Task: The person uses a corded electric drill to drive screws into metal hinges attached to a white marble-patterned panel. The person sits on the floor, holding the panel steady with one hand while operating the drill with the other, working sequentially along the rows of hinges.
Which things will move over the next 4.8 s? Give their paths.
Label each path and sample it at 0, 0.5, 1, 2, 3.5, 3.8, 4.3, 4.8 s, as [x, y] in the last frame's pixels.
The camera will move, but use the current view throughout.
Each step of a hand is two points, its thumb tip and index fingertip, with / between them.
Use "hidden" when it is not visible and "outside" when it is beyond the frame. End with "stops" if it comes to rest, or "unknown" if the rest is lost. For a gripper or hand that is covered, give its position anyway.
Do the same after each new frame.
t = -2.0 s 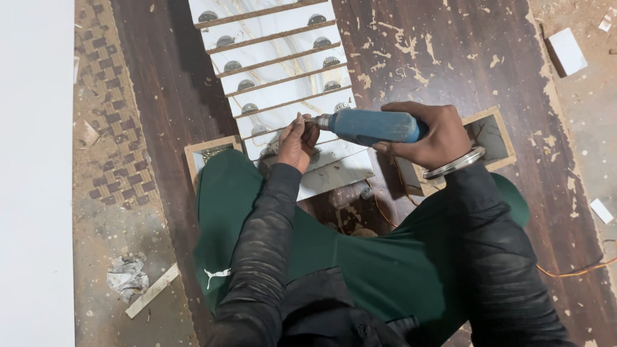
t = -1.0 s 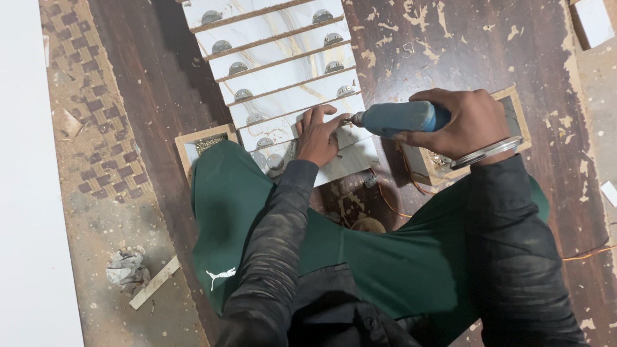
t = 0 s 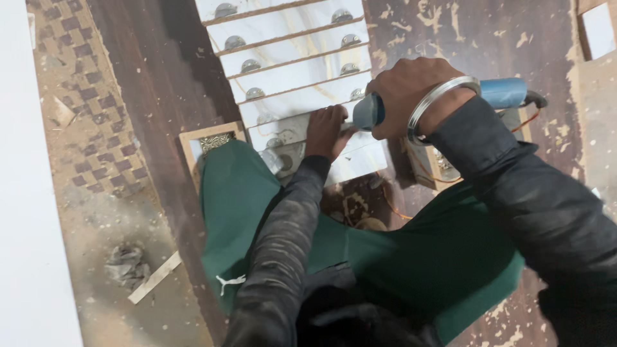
blue corded electric drill: [370, 112] [375, 113] [386, 123] [356, 118] [350, 130] [354, 132] [360, 166] [365, 172]
handful of small brass screws: hidden hidden hidden hidden [228, 170] [252, 144] [287, 146] [292, 147]
left hand: [355, 131]/[344, 117] [358, 132]/[344, 120] [319, 125]/[313, 115] [244, 184]/[233, 162] [208, 151]/[219, 155] [238, 125]/[252, 129] [269, 124]/[280, 130] [276, 126]/[285, 131]
right hand: [383, 133]/[387, 105] [386, 135]/[384, 105] [391, 145]/[396, 113] [362, 140]/[367, 95] [358, 155]/[358, 108] [367, 158]/[364, 109] [373, 193]/[373, 148] [380, 199]/[378, 155]

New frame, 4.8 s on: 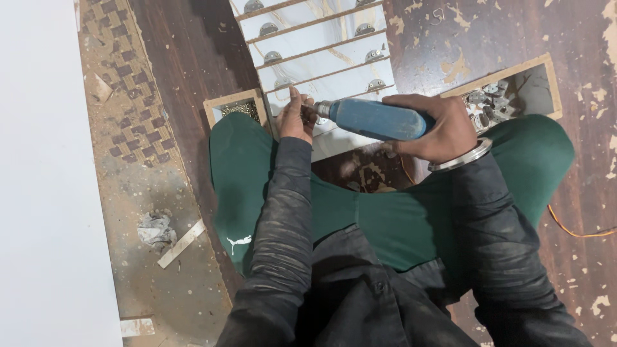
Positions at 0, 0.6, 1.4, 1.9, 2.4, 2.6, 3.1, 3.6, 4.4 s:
blue corded electric drill: [378, 119] [397, 113] [438, 80] [470, 80] [470, 95] [464, 98] [449, 102] [450, 100] [439, 90]
left hand: [293, 91]/[302, 99] [300, 89]/[315, 93] [328, 113]/[331, 103] [358, 100]/[356, 96] [376, 112]/[375, 108] [372, 113]/[376, 107] [375, 112]/[377, 107] [373, 112]/[378, 106] [382, 111]/[381, 109]
right hand: [393, 145]/[391, 100] [400, 138]/[408, 96] [434, 107]/[458, 68] [466, 105]/[488, 66] [472, 121]/[488, 78] [469, 121]/[478, 80] [456, 128]/[460, 83] [459, 128]/[462, 82] [443, 108]/[451, 77]

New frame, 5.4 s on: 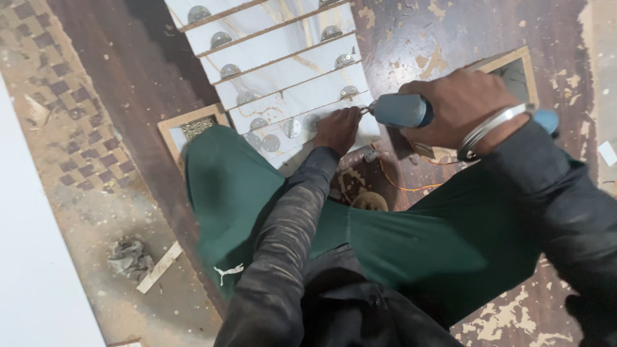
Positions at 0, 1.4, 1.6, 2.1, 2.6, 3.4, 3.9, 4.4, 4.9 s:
blue corded electric drill: [402, 110] [442, 108] [432, 119] [432, 126] [433, 118] [426, 116] [427, 113] [430, 119] [431, 124]
left hand: [359, 117]/[355, 117] [349, 115]/[356, 111] [347, 115]/[356, 109] [347, 111]/[352, 106] [355, 122]/[342, 113] [331, 80]/[336, 87] [330, 82]/[338, 79] [330, 84]/[341, 85] [331, 81]/[340, 89]
right hand: [405, 129]/[403, 93] [441, 131]/[456, 89] [437, 140]/[448, 99] [438, 152]/[447, 107] [441, 144]/[448, 97] [433, 144]/[441, 94] [434, 142]/[442, 92] [437, 146]/[444, 96] [440, 148]/[445, 101]

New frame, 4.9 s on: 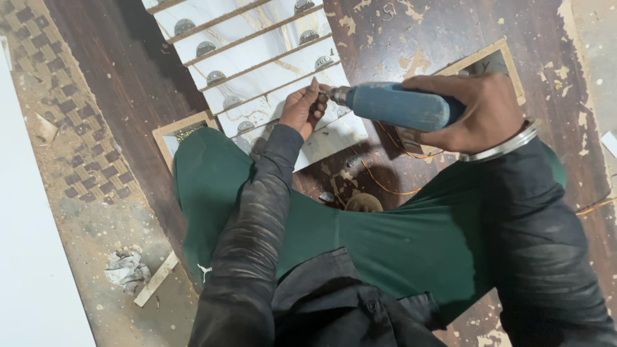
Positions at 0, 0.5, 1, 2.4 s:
blue corded electric drill: [399, 105] [400, 106] [392, 111] [353, 95]
left hand: [313, 83]/[324, 91] [336, 90]/[342, 96] [337, 124]/[350, 107] [346, 123]/[336, 117]
right hand: [411, 129]/[410, 81] [412, 130]/[410, 83] [398, 131]/[402, 89] [360, 114]/[363, 91]

